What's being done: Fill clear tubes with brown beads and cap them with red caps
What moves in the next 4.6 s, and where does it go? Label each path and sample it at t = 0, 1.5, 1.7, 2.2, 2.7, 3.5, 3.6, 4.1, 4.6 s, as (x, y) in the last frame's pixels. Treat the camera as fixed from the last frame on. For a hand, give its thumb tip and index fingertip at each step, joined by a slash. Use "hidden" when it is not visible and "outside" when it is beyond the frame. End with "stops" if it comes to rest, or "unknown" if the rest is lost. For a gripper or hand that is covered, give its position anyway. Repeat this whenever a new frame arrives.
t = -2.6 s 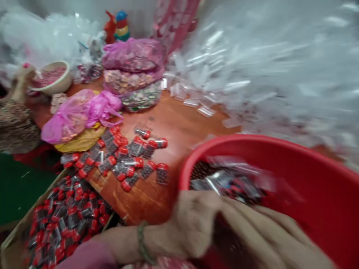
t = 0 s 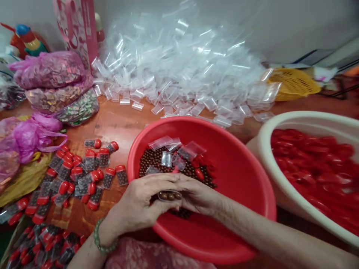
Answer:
clear plastic tube: (169, 197) (172, 195) (167, 191) (166, 184) (170, 188) (172, 197) (172, 197) (162, 186) (160, 194)
red cap: hidden hidden hidden (200, 160) (190, 172) (186, 179) (180, 180) (176, 179) (164, 187)
left hand: (177, 204)/(187, 191) (193, 209)/(184, 197) (185, 200)/(182, 194) (174, 186)/(178, 181) (175, 192)/(182, 186) (183, 204)/(187, 202) (182, 205)/(185, 202) (172, 192)/(177, 188) (178, 202)/(180, 199)
right hand: (164, 187)/(159, 190) (194, 220)/(201, 215) (204, 179)/(200, 174) (199, 174)/(198, 172) (200, 182)/(196, 181) (188, 185)/(184, 180) (182, 185)/(179, 181) (181, 182)/(176, 176) (171, 190)/(162, 187)

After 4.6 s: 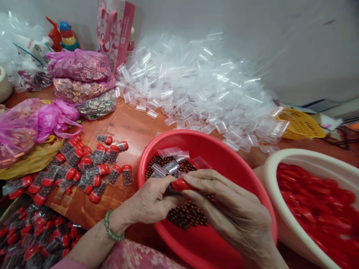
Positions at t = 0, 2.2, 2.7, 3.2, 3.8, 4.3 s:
red plastic basin: (206, 200) (206, 200) (206, 200) (200, 195) (196, 194) (195, 194)
clear plastic tube: hidden (172, 165) (172, 165) (182, 169) (223, 193) (201, 213)
right hand: (186, 189)/(182, 182) (177, 180)/(170, 173) (180, 178)/(174, 170) (178, 172)/(177, 163) (219, 198)/(217, 190) (209, 218)/(203, 214)

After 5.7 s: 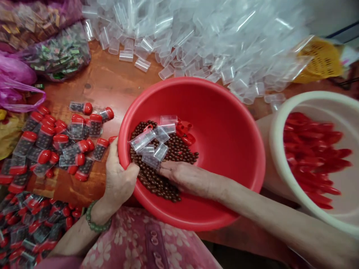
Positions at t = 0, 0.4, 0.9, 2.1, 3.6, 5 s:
red plastic basin: (191, 153) (198, 165) stops
clear plastic tube: hidden (169, 173) (211, 187) (178, 173) (162, 151) (186, 194)
left hand: (136, 163)/(131, 140) (140, 160)/(125, 125) (199, 189)/(204, 165) (182, 177)/(178, 175) (161, 157)/(170, 152) (200, 195)/(192, 179)
right hand: (168, 176)/(159, 178) (166, 183)/(154, 171) (205, 202)/(181, 182) (201, 194)/(195, 180) (172, 156)/(162, 155) (195, 183)/(189, 170)

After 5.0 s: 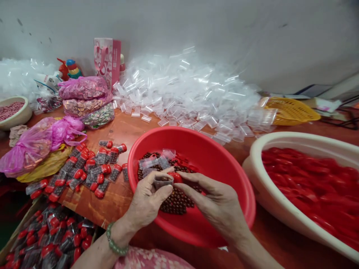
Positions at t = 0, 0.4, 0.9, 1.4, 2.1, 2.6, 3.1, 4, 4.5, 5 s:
clear plastic tube: (163, 182) (157, 174) (165, 182) (160, 180) (158, 176) (159, 174) (156, 172) (159, 178) (159, 176) hidden
red cap: (174, 177) (195, 173) (182, 170) (164, 171) (165, 167) (161, 166) (158, 165) (161, 162) (159, 168) hidden
left hand: (175, 187)/(173, 181) (171, 180)/(171, 176) (173, 185)/(176, 181) (171, 185)/(177, 179) (168, 180)/(173, 176) (168, 182)/(166, 180) (163, 169)/(167, 176) (160, 159)/(170, 175) (160, 159)/(162, 173) (97, 146)/(100, 147)
right hand: (176, 185)/(172, 177) (191, 175)/(188, 168) (183, 175)/(184, 166) (169, 177)/(163, 166) (169, 174)/(168, 158) (165, 171)/(163, 163) (155, 180)/(156, 156) (154, 182)/(154, 156) (153, 181)/(151, 160) (171, 174)/(167, 169)

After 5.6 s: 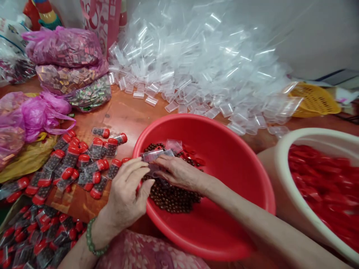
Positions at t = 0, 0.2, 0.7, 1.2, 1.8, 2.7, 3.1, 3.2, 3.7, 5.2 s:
clear plastic tube: (160, 171) (166, 175) (203, 163) hidden hidden hidden (169, 195) (181, 199) (188, 195) (184, 187)
clear plastic tube: (156, 174) (156, 175) (173, 166) (176, 178) (176, 178) (176, 178) hidden hidden hidden hidden
left hand: (147, 178)/(150, 169) (159, 183)/(158, 165) (186, 174)/(187, 167) (163, 162)/(165, 158) (159, 161)/(163, 152) (163, 163)/(165, 160) (172, 162)/(172, 158) (176, 165)/(181, 159) (202, 210)/(201, 179) (198, 198)/(195, 191)
right hand: (156, 172)/(149, 168) (160, 174)/(155, 169) (197, 183)/(188, 160) (211, 163)/(207, 163) (204, 157)/(199, 158) (190, 184)/(186, 188) (178, 208)/(167, 205) (178, 209)/(166, 202) (197, 210)/(177, 196) (202, 191)/(207, 186)

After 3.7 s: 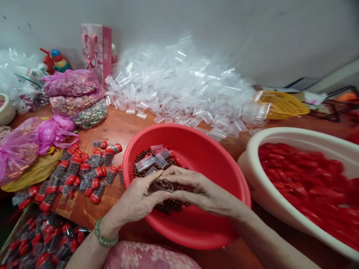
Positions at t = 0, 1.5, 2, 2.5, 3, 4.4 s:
clear plastic tube: (163, 185) (158, 178) (149, 173) (145, 175) (149, 173) (152, 175)
left hand: (173, 195)/(176, 174) (166, 184)/(169, 182) (152, 177)/(156, 174) (158, 189)/(157, 171) (152, 168)/(154, 167) (166, 183)/(165, 172)
right hand: (169, 195)/(155, 186) (170, 179)/(176, 177) (170, 181)/(166, 176) (166, 180)/(161, 170) (168, 199)/(159, 187) (169, 174)/(164, 160)

